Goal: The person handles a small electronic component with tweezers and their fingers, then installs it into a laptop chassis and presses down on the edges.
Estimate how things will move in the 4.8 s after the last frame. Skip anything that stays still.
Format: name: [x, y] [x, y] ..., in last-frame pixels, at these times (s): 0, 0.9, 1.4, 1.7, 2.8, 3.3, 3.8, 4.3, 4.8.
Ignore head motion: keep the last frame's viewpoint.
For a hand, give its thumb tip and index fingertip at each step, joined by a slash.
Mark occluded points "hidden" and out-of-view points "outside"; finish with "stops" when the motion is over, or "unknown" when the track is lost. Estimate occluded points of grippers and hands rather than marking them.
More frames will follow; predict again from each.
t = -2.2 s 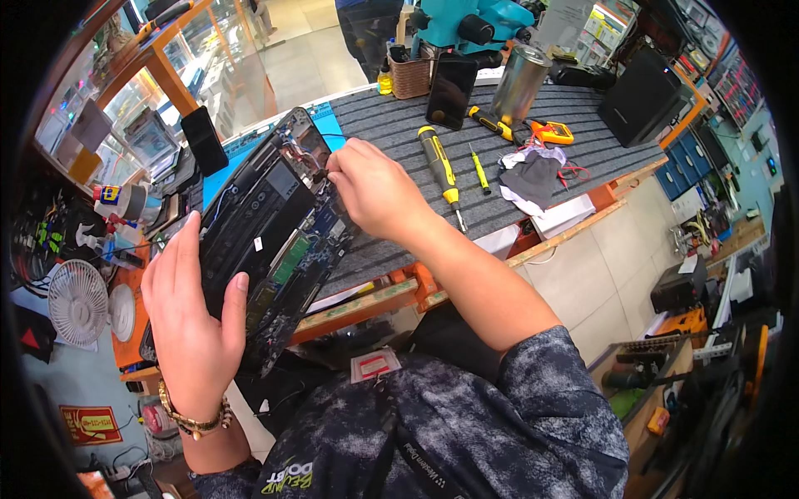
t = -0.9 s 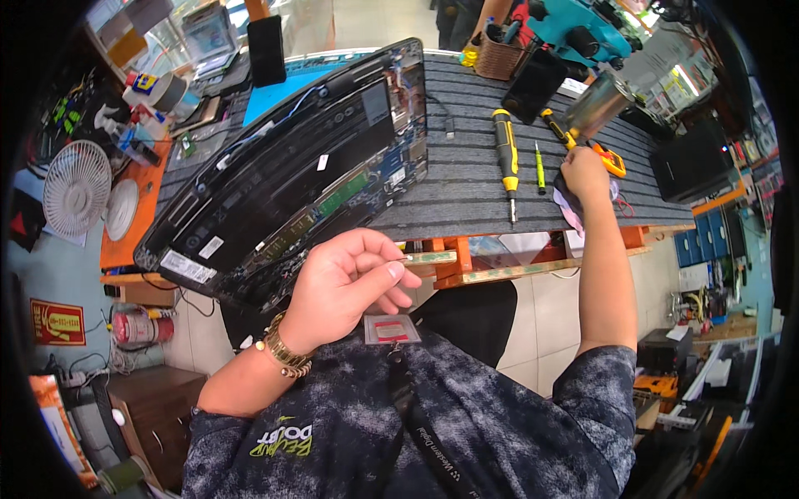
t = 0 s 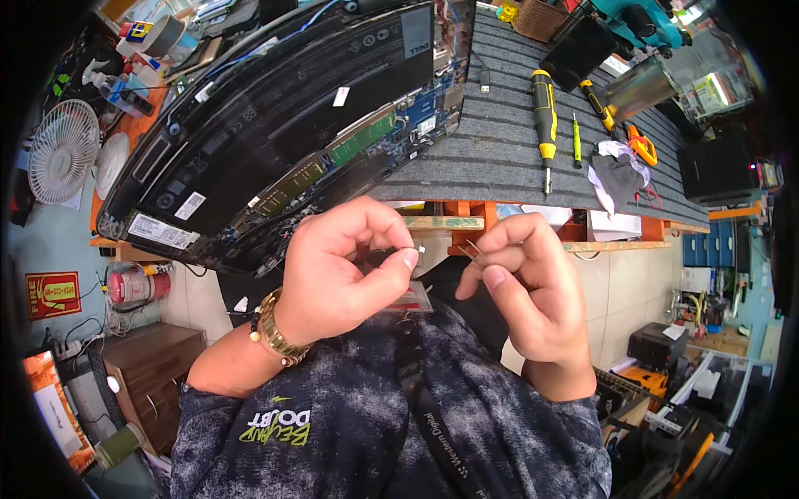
small wired component with white connector: [418, 249] [395, 254] [393, 253] [391, 251] [393, 246] [395, 247] [390, 252] [392, 248] [392, 264]
metal tweezers: [477, 253] [425, 270] [418, 267] [417, 264] [416, 260] [416, 260] [414, 265] [413, 260] [414, 274]
left hand: [400, 256]/[396, 247] [383, 259]/[378, 257] [378, 262]/[373, 258] [379, 260]/[372, 256] [379, 255]/[372, 253] [384, 254]/[372, 255] [382, 257]/[368, 255] [382, 254]/[368, 257] [386, 273]/[371, 270]
right hand: [485, 271]/[475, 250] [439, 292]/[435, 272] [435, 292]/[429, 269] [433, 291]/[428, 268] [433, 288]/[430, 263] [432, 289]/[431, 263] [428, 287]/[424, 268] [425, 285]/[417, 257] [428, 292]/[415, 274]

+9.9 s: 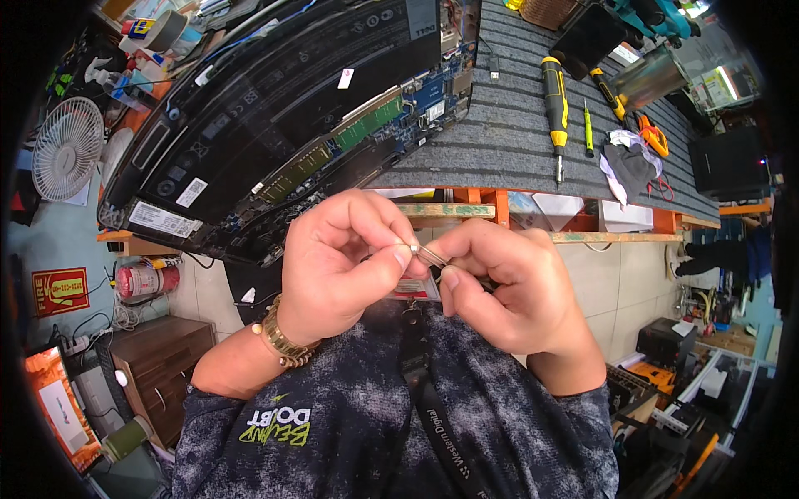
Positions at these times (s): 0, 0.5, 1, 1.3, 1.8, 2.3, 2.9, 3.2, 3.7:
small wired component with white connector: [413, 247] [413, 237] [411, 229] [409, 227] [409, 227] [407, 225] stops
metal tweezers: [436, 259] [434, 252] [432, 245] [431, 245] [429, 243] [427, 241] [421, 242] stops
left hand: [401, 250]/[388, 250] [402, 242]/[386, 242] [398, 234]/[388, 234] [395, 233]/[388, 233] [394, 234]/[386, 232] [395, 234]/[385, 231] [392, 234]/[373, 234] stops
right hand: [450, 280]/[436, 268] [445, 272]/[433, 257] [439, 262]/[431, 248] [437, 263]/[431, 246] unknown

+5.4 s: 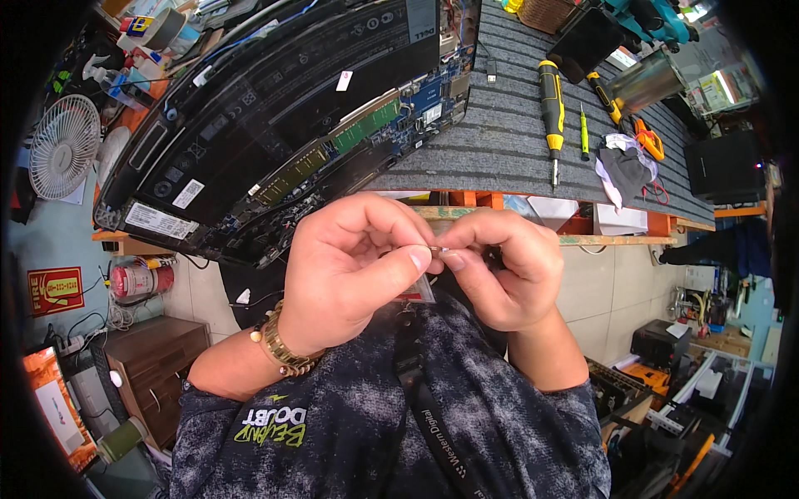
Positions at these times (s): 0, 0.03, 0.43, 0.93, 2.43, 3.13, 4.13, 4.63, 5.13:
metal tweezers: [492, 256] [492, 256] [493, 256] [493, 256] [502, 233] [501, 230] [495, 239] [496, 248] [493, 254]

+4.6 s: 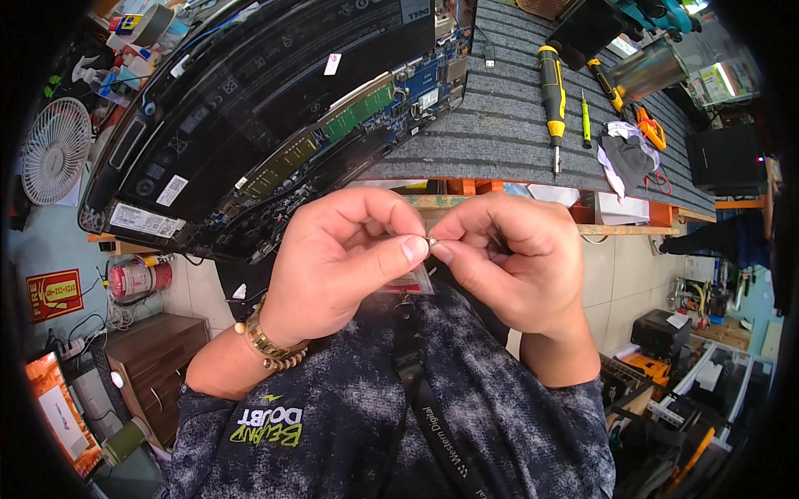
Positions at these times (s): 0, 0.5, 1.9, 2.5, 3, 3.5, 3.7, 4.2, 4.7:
metal tweezers: [498, 240] [495, 246] [492, 237] [499, 232] [490, 215] [486, 215] [489, 215] [490, 213] [491, 209]
right hand: [444, 247]/[444, 236] [443, 238]/[443, 224] [435, 240]/[437, 226] [439, 239]/[444, 227] [437, 239]/[442, 236] [437, 237]/[440, 237] [437, 237]/[442, 237] [441, 234]/[443, 234] [447, 225]/[439, 232]

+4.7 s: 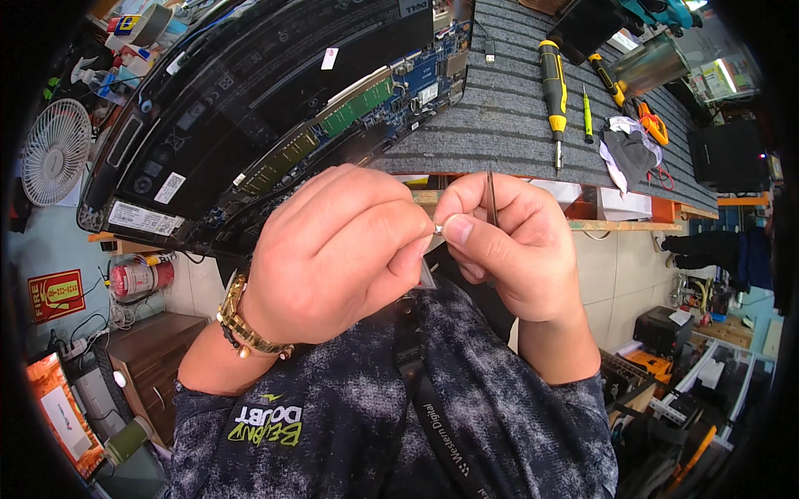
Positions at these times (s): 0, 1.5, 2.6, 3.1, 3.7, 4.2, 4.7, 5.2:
small wired component with white connector: [438, 230] [432, 215] [433, 213] [435, 212] [432, 210] [443, 216] [442, 224] [440, 225]
metal tweezers: [492, 203] [487, 203] [494, 201] [497, 203] [497, 200] [506, 194] [504, 198] [507, 205]
left hand: [412, 230]/[419, 223] [398, 225]/[410, 220] [412, 217]/[416, 215] [412, 215]/[419, 212] [414, 215]/[415, 209] [419, 226]/[421, 210] [422, 239]/[430, 232] [424, 242]/[424, 236]
right hand: [447, 220]/[439, 226] [439, 216]/[431, 217] [444, 210]/[440, 211] [443, 209]/[441, 209] [444, 206]/[439, 207] [456, 203]/[445, 204] [462, 219]/[446, 216] [454, 219]/[446, 217]

